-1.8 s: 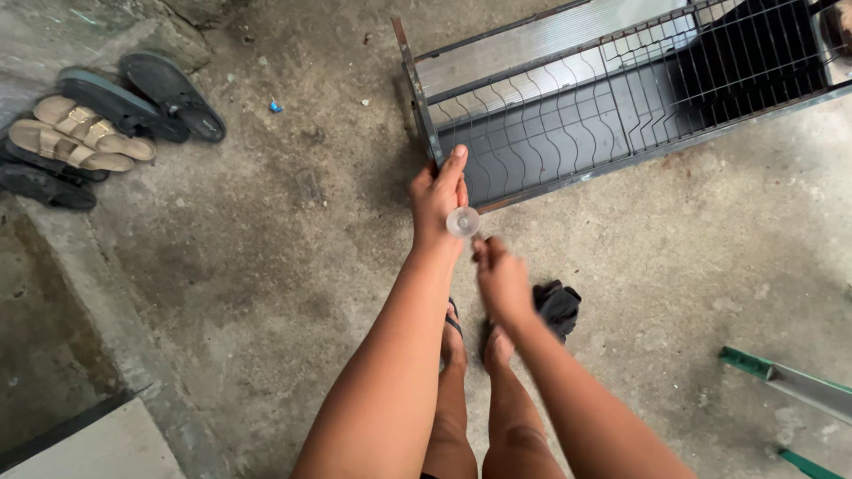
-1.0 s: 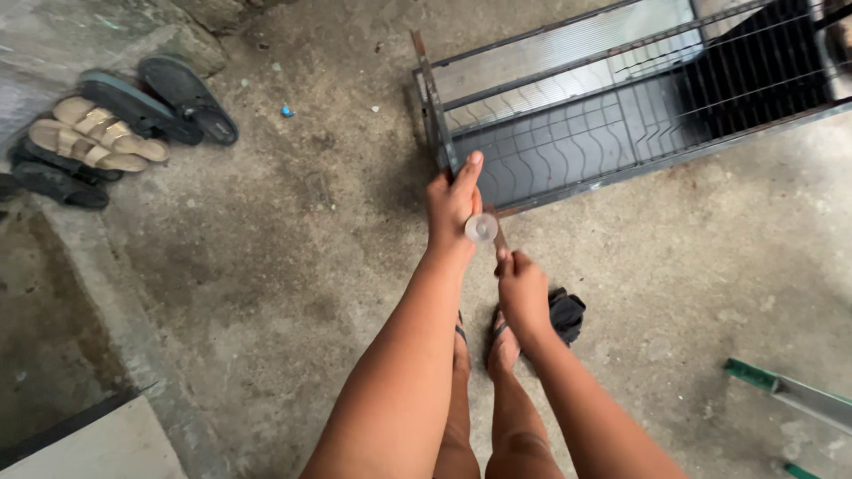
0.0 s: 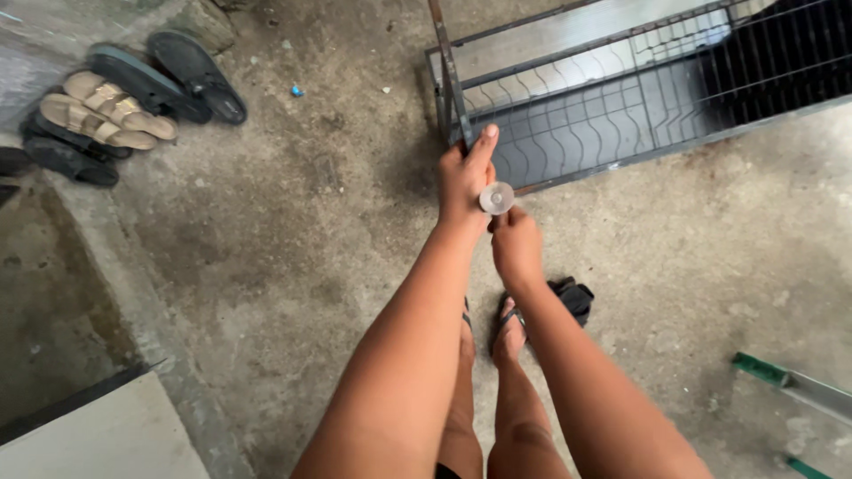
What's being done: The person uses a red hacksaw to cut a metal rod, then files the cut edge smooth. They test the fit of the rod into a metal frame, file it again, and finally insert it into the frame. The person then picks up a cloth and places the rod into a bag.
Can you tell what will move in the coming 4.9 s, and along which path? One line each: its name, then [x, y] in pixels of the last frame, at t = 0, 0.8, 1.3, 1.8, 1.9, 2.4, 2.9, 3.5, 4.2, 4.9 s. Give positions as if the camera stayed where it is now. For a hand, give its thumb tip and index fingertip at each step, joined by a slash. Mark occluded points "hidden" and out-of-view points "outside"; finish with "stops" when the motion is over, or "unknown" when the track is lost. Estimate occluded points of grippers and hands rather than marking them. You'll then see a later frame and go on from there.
black metal dish rack: [642, 85] [664, 85] [659, 87] [660, 93] [660, 92] [657, 91] [650, 89] [647, 87] [672, 70] [672, 43]
rusty flat metal file: [503, 217] [535, 189] [512, 235] [515, 224] [526, 189] [508, 209] [498, 243] [548, 182] [551, 200] [556, 190]
left hand: [491, 129]/[487, 157] [491, 135]/[490, 161] [491, 138]/[490, 162] [495, 140]/[494, 166] [494, 142]/[495, 165] [493, 141]/[490, 170] [486, 143]/[487, 166] [488, 142]/[487, 169] [506, 104]/[507, 132] [501, 101]/[504, 130]
right hand: [502, 220]/[495, 238] [536, 214]/[530, 238] [517, 223]/[513, 247] [519, 225]/[517, 248] [525, 211]/[519, 235] [508, 227]/[504, 247] [504, 232]/[504, 251] [543, 202]/[536, 227] [555, 203]/[548, 197] [576, 181]/[572, 186]

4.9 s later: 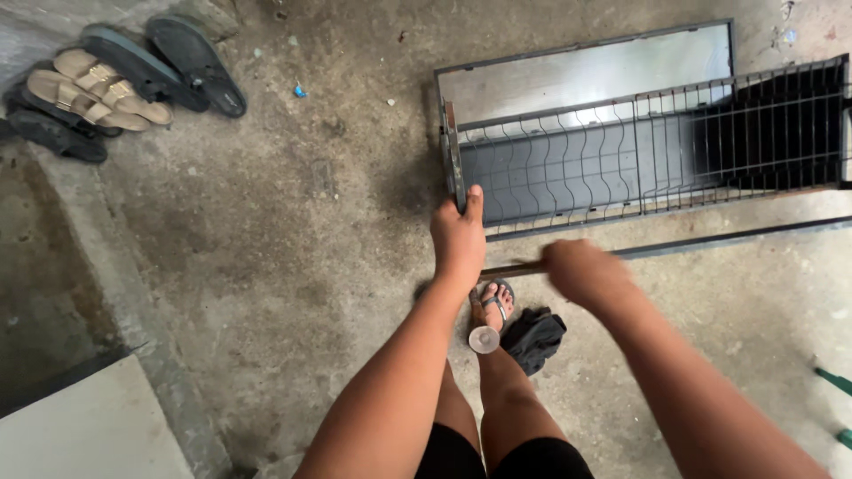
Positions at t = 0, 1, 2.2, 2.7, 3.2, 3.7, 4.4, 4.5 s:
black metal dish rack: [646, 153] [650, 144] [649, 143] [632, 137] [631, 162] [501, 204] stops
rusty flat metal file: [523, 269] [487, 279] [495, 268] [499, 280] [490, 267] [533, 338] [480, 341] [482, 342]
black cloth: [532, 339] [532, 339] [532, 339] [532, 339] [532, 339] [532, 339] [532, 339] [461, 332]
left hand: [478, 186]/[479, 209] [481, 184]/[483, 205] [478, 179]/[481, 203] [474, 173]/[477, 194] [473, 169]/[472, 194] [378, 238]/[383, 242] [451, 310]/[450, 316] [455, 309]/[453, 315]
right hand: [542, 265]/[539, 267] [499, 274]/[508, 289] [503, 279]/[485, 272] [507, 299]/[502, 281] [499, 287]/[495, 277] [515, 343]/[537, 353] [473, 343]/[469, 336] [470, 338]/[468, 329]

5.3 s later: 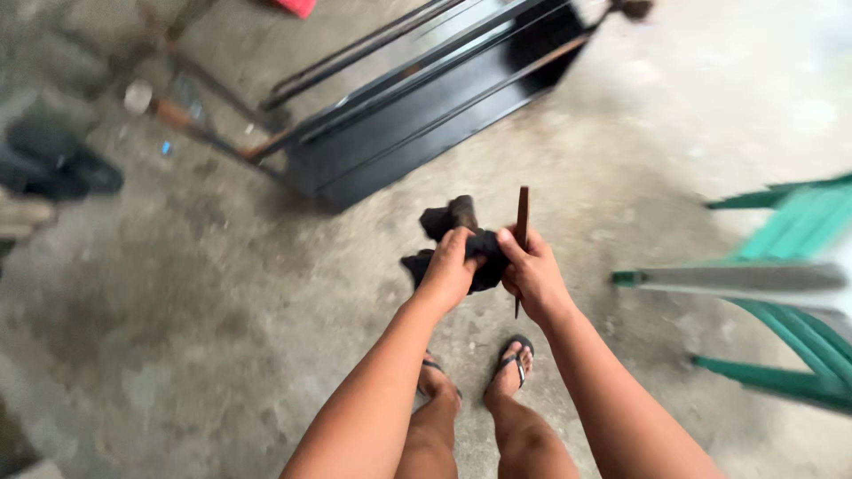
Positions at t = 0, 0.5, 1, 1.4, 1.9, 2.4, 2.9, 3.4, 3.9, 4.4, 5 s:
rusty flat metal file: [520, 242] outside outside [390, 221] outside hidden hidden hidden hidden hidden hidden
black cloth: [463, 250] outside outside hidden hidden hidden hidden hidden hidden hidden hidden
left hand: [482, 256]/[474, 233] outside [826, 213]/[814, 171] [282, 349]/[272, 343] outside unknown
right hand: [500, 230]/[496, 236] outside outside [372, 255]/[365, 257] outside unknown

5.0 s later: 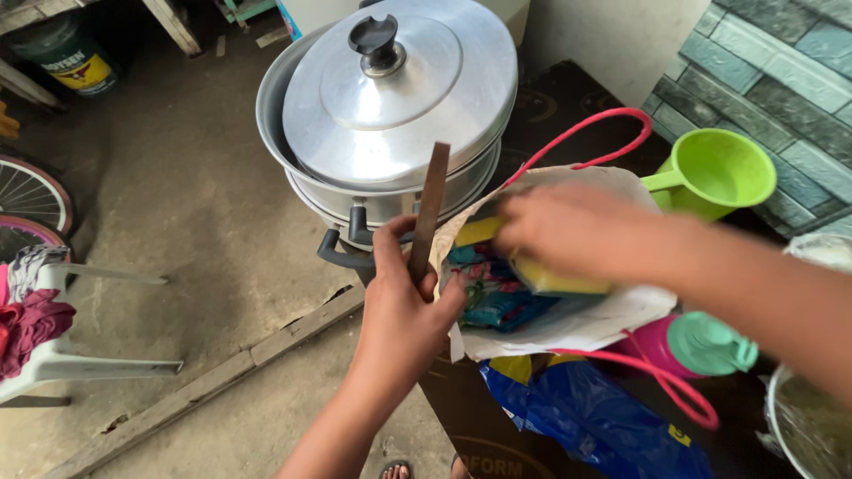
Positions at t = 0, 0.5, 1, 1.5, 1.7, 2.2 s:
rusty flat metal file: [426, 226] [490, 200] [467, 305] [434, 296] [419, 304] [496, 366]
paper bag with red handles: [552, 263] [685, 385] hidden hidden hidden hidden
yellow scouring sponge: [559, 275] [822, 354] stops
white paper receipt: [616, 208] [644, 225] [571, 318] [538, 388] [615, 467] [574, 444]
left hand: [458, 278]/[410, 223] [522, 256]/[474, 209] [531, 342]/[518, 301] [469, 333]/[461, 347] [472, 335]/[466, 320] [544, 418]/[533, 410]
right hand: [533, 267]/[523, 259] [649, 191]/[651, 183] [616, 336]/[596, 333] [577, 418]/[565, 381] [655, 442]/[625, 405] [658, 375]/[679, 320]

